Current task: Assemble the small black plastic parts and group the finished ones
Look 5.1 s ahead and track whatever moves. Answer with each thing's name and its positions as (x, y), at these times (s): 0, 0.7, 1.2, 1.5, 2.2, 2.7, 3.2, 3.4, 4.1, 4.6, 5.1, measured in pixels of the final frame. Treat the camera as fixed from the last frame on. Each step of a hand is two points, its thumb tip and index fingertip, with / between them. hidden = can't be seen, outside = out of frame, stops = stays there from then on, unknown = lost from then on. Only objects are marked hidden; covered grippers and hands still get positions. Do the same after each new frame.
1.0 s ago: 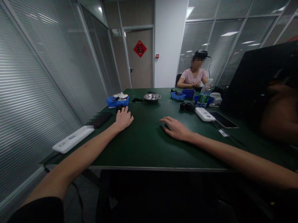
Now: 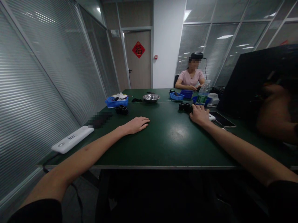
small black plastic part: (191, 110) (190, 110) (156, 127) stops
left hand: (148, 125)/(151, 122) (148, 125)/(151, 122) (156, 133)/(157, 127) (157, 133)/(158, 128) (157, 134)/(157, 129) (158, 134)/(157, 129) (159, 133)/(158, 131) stops
right hand: (191, 112)/(193, 105) (189, 111)/(189, 110) (161, 132)/(157, 130) (161, 132)/(159, 132) (162, 132)/(159, 132) stops

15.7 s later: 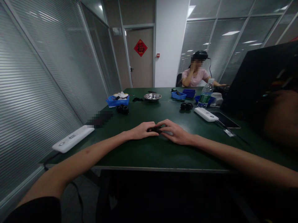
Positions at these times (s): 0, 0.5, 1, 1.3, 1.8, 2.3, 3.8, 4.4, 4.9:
right hand: (163, 134)/(158, 134) (162, 136)/(158, 134) (162, 135)/(158, 135) (162, 135)/(158, 135) (162, 135)/(158, 134) (162, 135)/(158, 135) (162, 207)/outside (167, 197)/(161, 198) (160, 131)/(157, 126)

